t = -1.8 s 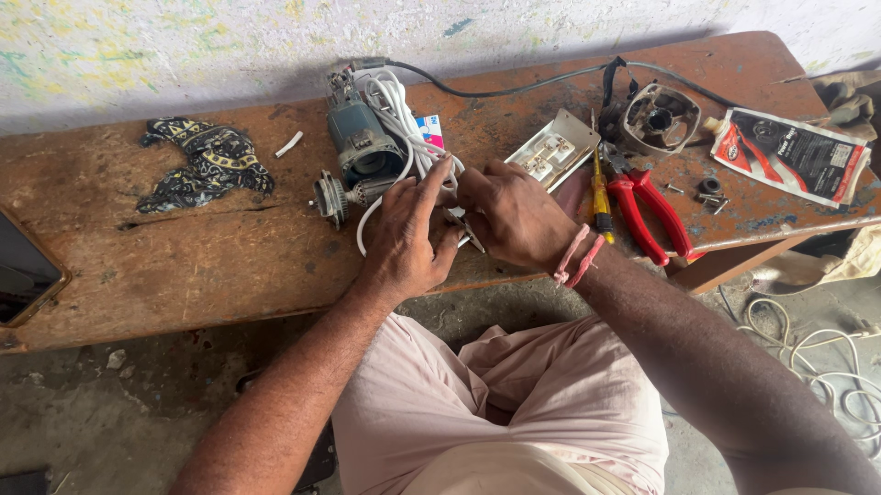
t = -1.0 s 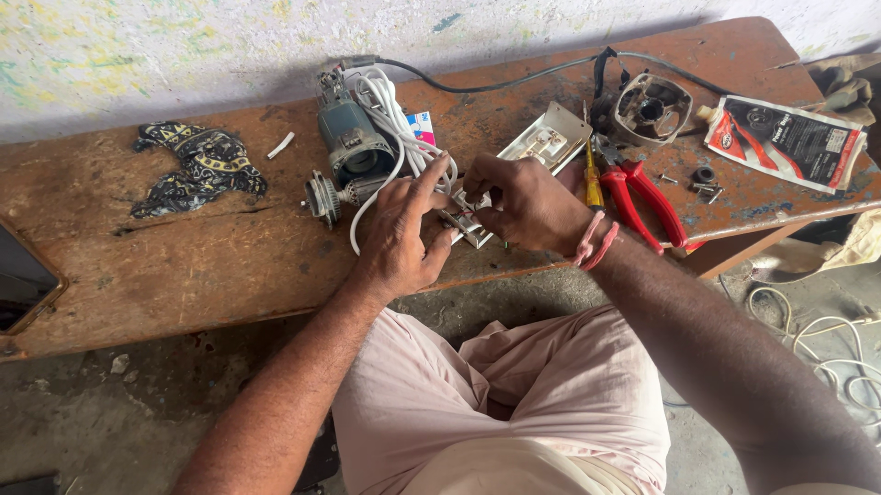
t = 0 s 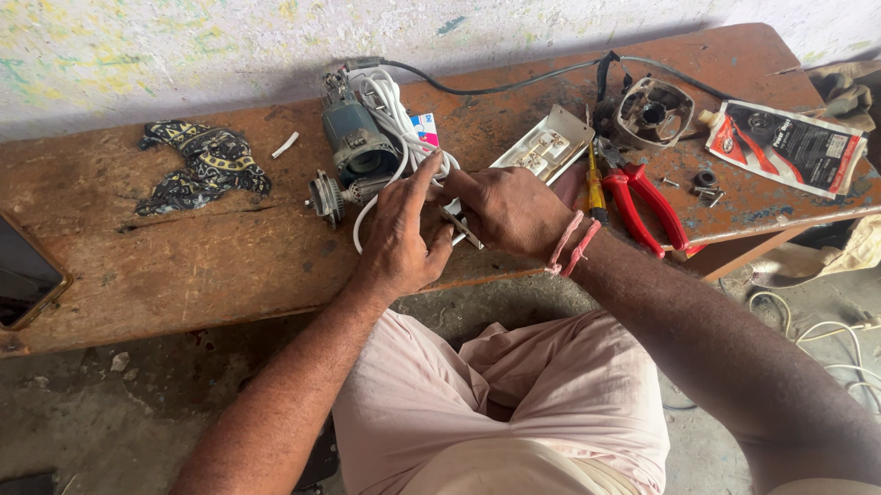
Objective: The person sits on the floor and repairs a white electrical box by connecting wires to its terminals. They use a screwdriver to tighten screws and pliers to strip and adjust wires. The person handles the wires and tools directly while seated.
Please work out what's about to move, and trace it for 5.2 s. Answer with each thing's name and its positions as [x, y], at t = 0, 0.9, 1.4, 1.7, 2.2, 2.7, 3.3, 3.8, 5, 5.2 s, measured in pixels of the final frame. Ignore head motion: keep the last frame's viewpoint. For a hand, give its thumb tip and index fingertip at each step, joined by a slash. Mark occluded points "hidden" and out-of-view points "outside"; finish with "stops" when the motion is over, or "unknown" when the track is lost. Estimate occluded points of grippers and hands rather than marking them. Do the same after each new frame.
right hand: [459, 212]/[450, 185] [484, 202]/[483, 188] [477, 224]/[462, 191] [468, 219]/[461, 199] [458, 213]/[456, 196] [479, 208]/[465, 189] [482, 222]/[475, 196] [488, 208]/[476, 178] [472, 211]/[462, 193] [476, 202]/[465, 186]

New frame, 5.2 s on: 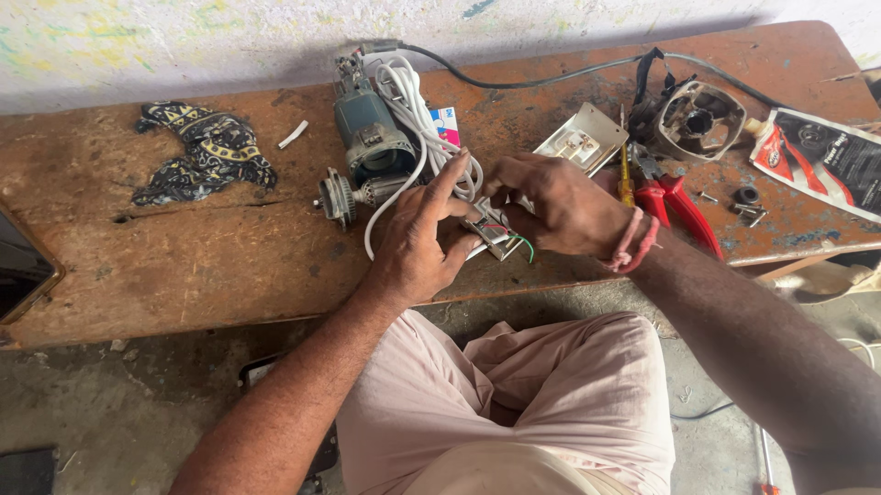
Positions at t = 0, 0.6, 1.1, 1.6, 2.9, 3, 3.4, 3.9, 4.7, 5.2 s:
left hand: [480, 244]/[460, 154] [484, 246]/[488, 186] [481, 243]/[474, 164] [485, 245]/[467, 163] [492, 229]/[472, 206] [496, 232]/[475, 209] [497, 227]/[476, 200] [494, 228]/[478, 197] [493, 225]/[474, 192] [489, 255]/[483, 191]
right hand: [500, 215]/[491, 197] [503, 237]/[517, 223] [501, 236]/[514, 222] [505, 232]/[507, 218] [499, 222]/[512, 212] [499, 221]/[512, 213] [499, 220]/[510, 213] [504, 227]/[509, 214] [508, 233]/[519, 220] [507, 234]/[518, 218]

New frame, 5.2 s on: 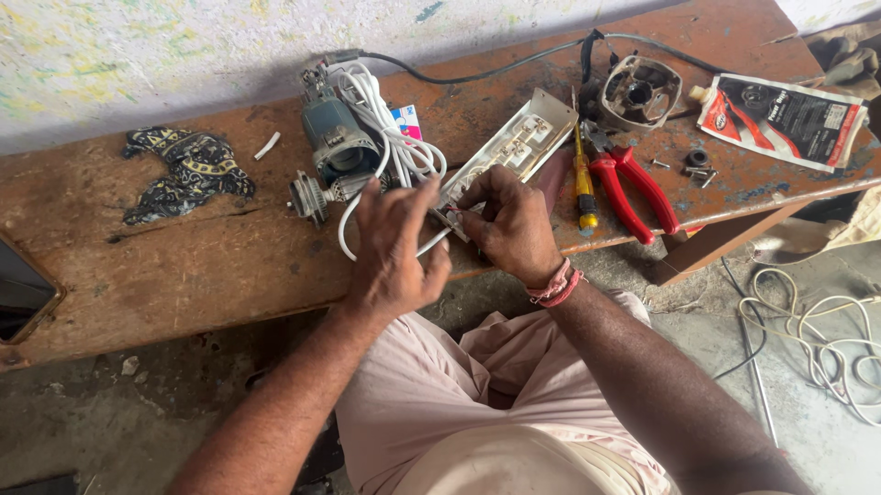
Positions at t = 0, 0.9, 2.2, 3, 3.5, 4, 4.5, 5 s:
white electrical box: [505, 159] [503, 159] [487, 160] [487, 162] [488, 163] [491, 162] [492, 163] [502, 166]
left hand: [446, 237]/[428, 175] [463, 239]/[441, 153] [467, 242]/[414, 157] [468, 245]/[416, 159] [472, 242]/[415, 160] [470, 245]/[421, 160] [471, 243]/[418, 162] [441, 209]/[437, 206]
right hand: [465, 217]/[472, 200] [463, 215]/[472, 200] [446, 213]/[430, 185] [455, 211]/[436, 193] [458, 217]/[452, 203] [454, 217]/[442, 206] [447, 212]/[447, 205] [471, 218]/[470, 195]

